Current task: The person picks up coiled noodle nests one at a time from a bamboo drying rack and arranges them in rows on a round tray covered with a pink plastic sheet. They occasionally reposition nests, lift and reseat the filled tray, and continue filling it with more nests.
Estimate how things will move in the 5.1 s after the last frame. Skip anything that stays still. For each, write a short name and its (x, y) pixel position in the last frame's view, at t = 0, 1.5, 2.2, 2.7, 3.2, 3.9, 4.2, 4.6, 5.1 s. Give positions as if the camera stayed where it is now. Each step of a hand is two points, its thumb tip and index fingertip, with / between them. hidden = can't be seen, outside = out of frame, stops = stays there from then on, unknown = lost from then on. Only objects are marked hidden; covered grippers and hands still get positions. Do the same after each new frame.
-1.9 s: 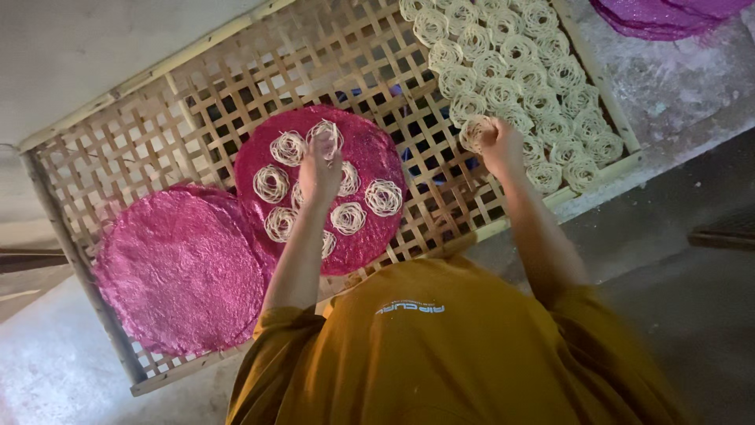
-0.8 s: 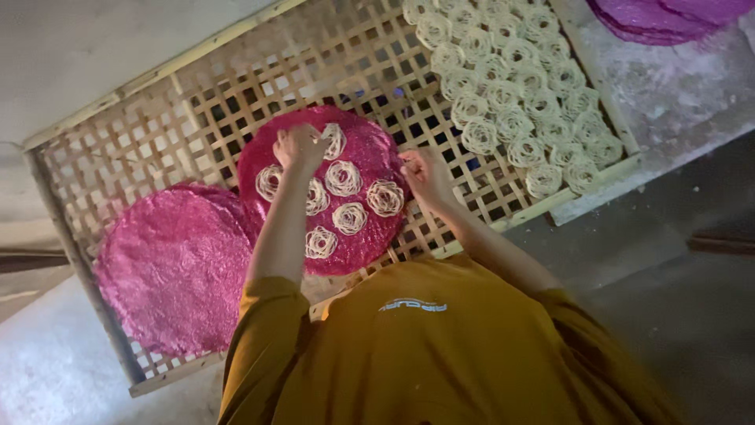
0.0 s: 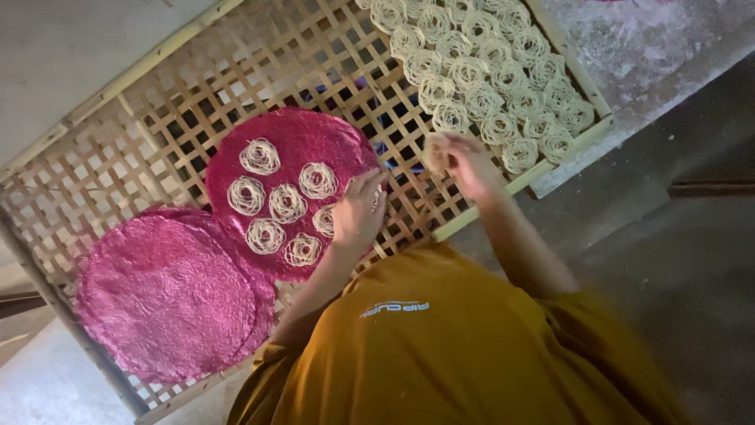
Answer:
coiled noodle nest: (436, 153) (467, 144) stops
coiled noodle nest: (372, 197) (474, 175) (492, 171) (482, 166) stops
coiled noodle nest: (317, 179) (317, 179) (317, 179) (316, 180) (337, 143) (339, 46) (339, 48) (339, 50) (293, 99)
left hand: (382, 192)/(382, 173) (395, 208)/(394, 189) (322, 185)/(309, 162) (314, 174)/(310, 167) (343, 172)/(310, 143) (277, 184)/(261, 173) (293, 160)/(280, 146) (301, 138)/(287, 119) (291, 126)/(297, 110)
right hand: (443, 145)/(436, 136) (488, 167)/(484, 157) (498, 166)/(512, 146) (382, 192)/(384, 177) (359, 134)/(362, 147) (355, 59)/(340, 50) (346, 48)/(347, 47) (354, 46)/(346, 50) (305, 66)/(303, 83)

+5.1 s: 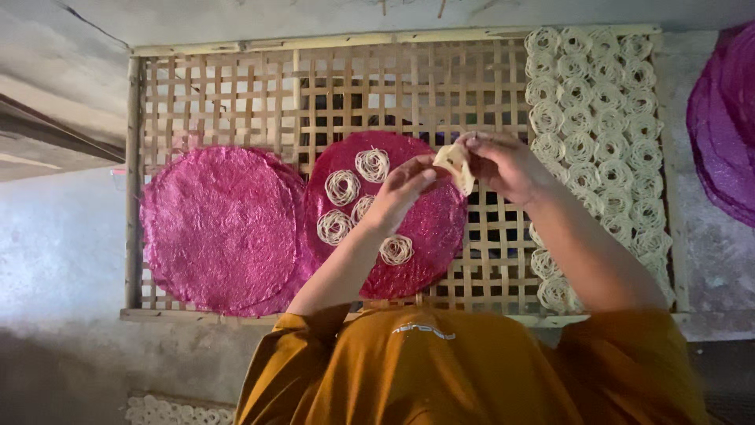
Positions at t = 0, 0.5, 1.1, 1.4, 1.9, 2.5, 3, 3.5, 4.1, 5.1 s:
coiled noodle nest: (455, 165) (434, 174) (452, 159) (520, 79) (501, 47) stops
coiled noodle nest: (373, 165) (373, 165) (373, 165) (373, 165) (373, 165) (373, 165) (367, 167) (452, 146) (502, 72) (505, 71)
left hand: (429, 176)/(438, 165) (407, 172)/(412, 168) (422, 176)/(417, 155) (386, 191)/(384, 177) (354, 211)/(352, 201) (350, 181)/(344, 171) (364, 162)/(359, 157) (440, 192)/(420, 157) (323, 219)/(306, 205) (339, 178)/(331, 170)
right hand: (474, 142)/(461, 151) (470, 160)/(459, 158) (467, 155)/(460, 154) (518, 62)/(519, 71) (510, 37)/(515, 22) (507, 43)/(524, 19) (413, 175)/(410, 170) (458, 138)/(456, 141) (511, 63)/(513, 52) (390, 189)/(386, 185)

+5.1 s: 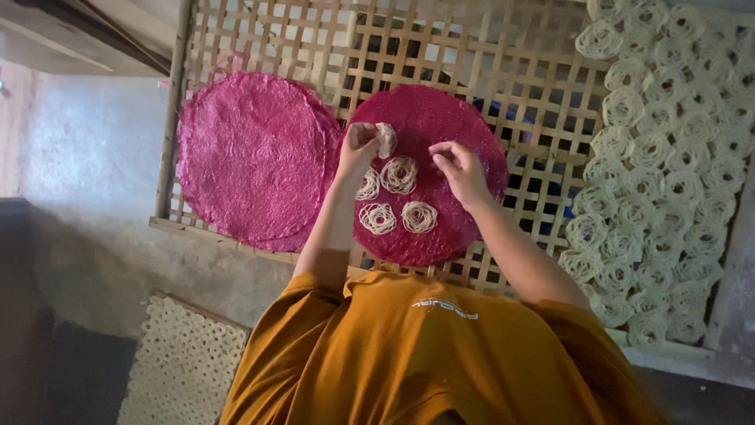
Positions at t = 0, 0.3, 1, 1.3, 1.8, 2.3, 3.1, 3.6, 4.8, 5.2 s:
coiled noodle nest: (383, 139) (435, 140) (584, 76) (588, 76) stops
coiled noodle nest: (399, 175) (399, 175) (399, 175) (399, 175) (399, 175) (407, 178) (578, 112) (583, 109) (592, 111) (592, 111)
coiled noodle nest: (419, 217) (419, 217) (419, 217) (419, 217) (419, 217) (419, 217) (419, 217) (419, 217) (529, 198) (580, 144)
left hand: (382, 134)/(375, 124) (433, 152)/(428, 131) (407, 189)/(407, 169) (387, 190)/(383, 171) (390, 182)/(390, 161) (407, 176)/(403, 164) (435, 229)/(445, 210) (410, 224)/(411, 209) (453, 241)/(457, 213) (405, 224)/(404, 201)
right hand: (434, 157)/(431, 151) (438, 136)/(434, 139) (597, 60)/(601, 58) (610, 62)/(613, 58) (601, 69)/(603, 65) (436, 190)/(431, 186) (588, 97)/(583, 97) (598, 107)/(609, 90) (534, 193)/(531, 190) (594, 127)/(598, 125)

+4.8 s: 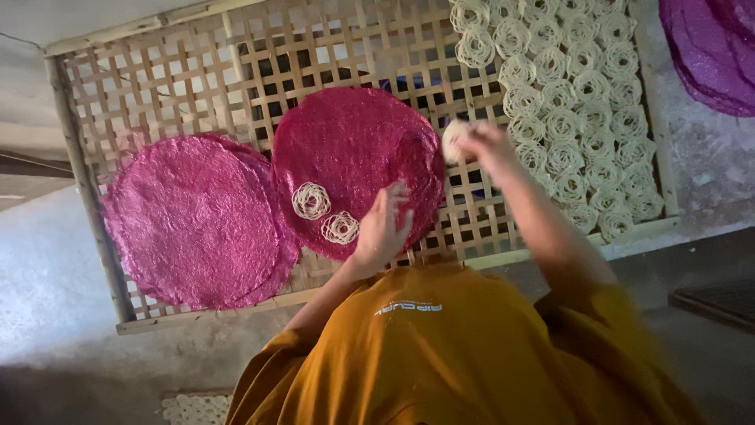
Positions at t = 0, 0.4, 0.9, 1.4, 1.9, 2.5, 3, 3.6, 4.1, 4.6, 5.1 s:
coiled noodle nest: (455, 142) (480, 77) stops
coiled noodle nest: (310, 201) (310, 201) (310, 201) (310, 201) (309, 193) (340, 204) (490, 104) stops
coiled noodle nest: (340, 228) (340, 228) (340, 228) (340, 228) (340, 228) (340, 228) (340, 228) (340, 228) (378, 235) (467, 184) (409, 208)
left hand: (407, 209)/(399, 182) (358, 213)/(349, 192) (329, 205)/(312, 187) (308, 183)/(304, 178) (305, 178)/(302, 174) (351, 208)/(332, 173) (343, 223)/(335, 197) (343, 218)/(336, 209) (386, 238)/(383, 223) (391, 224)/(392, 208) (400, 199)/(406, 192)
right hand: (459, 135)/(457, 134) (486, 57)/(489, 54) (491, 70)/(509, 53) (394, 167)/(393, 161) (368, 189)/(362, 184) (357, 186)/(351, 192) (494, 87)/(495, 92) (502, 94)/(515, 75) (398, 225)/(389, 227) (475, 168)/(473, 161) (425, 193)/(421, 182)

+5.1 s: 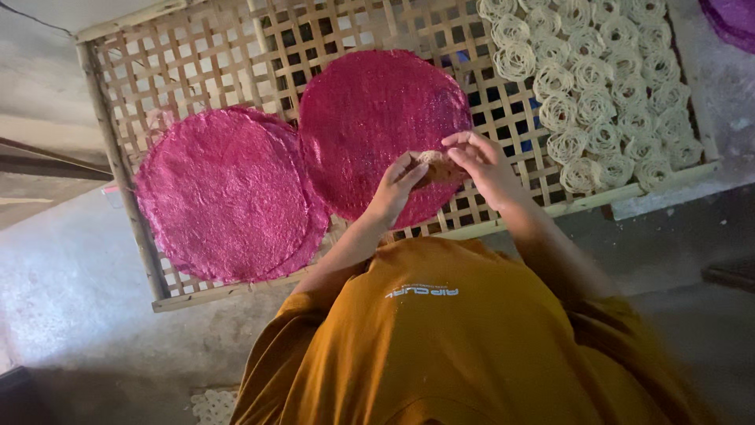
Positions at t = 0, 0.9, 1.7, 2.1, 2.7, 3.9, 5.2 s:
coiled noodle nest: (435, 165) (477, 137) (505, 111) (494, 96) (500, 90) (511, 91) (516, 86)
left hand: (422, 166)/(428, 159) (465, 152)/(468, 127) (469, 126)/(468, 113) (443, 140)/(444, 127) (485, 126)/(488, 100) (479, 101)/(491, 77) (467, 118)/(479, 102)
right hand: (450, 155)/(444, 145) (496, 131)/(488, 132) (511, 106)/(513, 109) (498, 87)/(500, 87) (500, 87)/(499, 84) (504, 95)/(505, 90) (529, 83)/(528, 82)

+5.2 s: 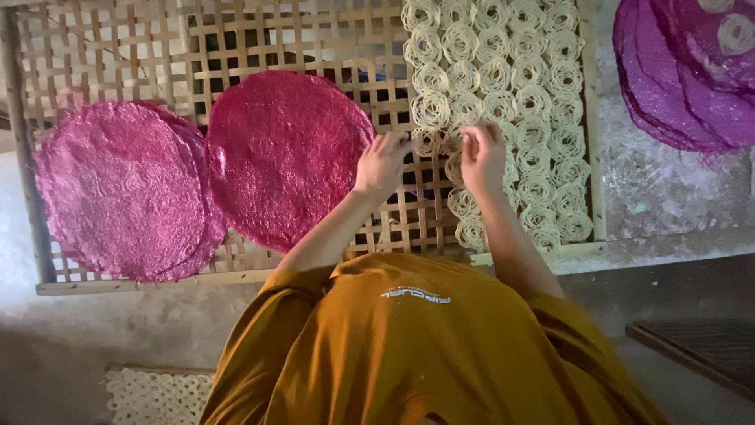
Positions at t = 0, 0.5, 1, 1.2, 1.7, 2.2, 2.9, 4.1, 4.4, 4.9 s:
round pink plastic sheet: (290, 161) (290, 161) (314, 154) (313, 162) (388, 134) (166, 107) (172, 206) (143, 219) stops
coiled noodle nest: hidden hidden hidden hidden hidden (310, 146) (347, 137) (449, 175) (442, 179) (438, 175)
left hand: (401, 156)/(414, 142) (238, 168)/(203, 155) (278, 155)/(272, 146) (271, 161)/(263, 132) (290, 182)/(294, 151) (135, 242)/(134, 198) (138, 248)/(81, 245) (305, 142)/(303, 114) (319, 127)/(311, 99) (315, 102)/(311, 95)
right hand: (465, 134)/(463, 132) (430, 171)/(427, 171) (340, 177)/(339, 172) (314, 199)/(328, 179) (432, 165)/(442, 162) (205, 203)/(164, 188) (371, 145)/(379, 138) (467, 163)/(470, 157) (468, 167)/(472, 162) (474, 162)/(478, 156)

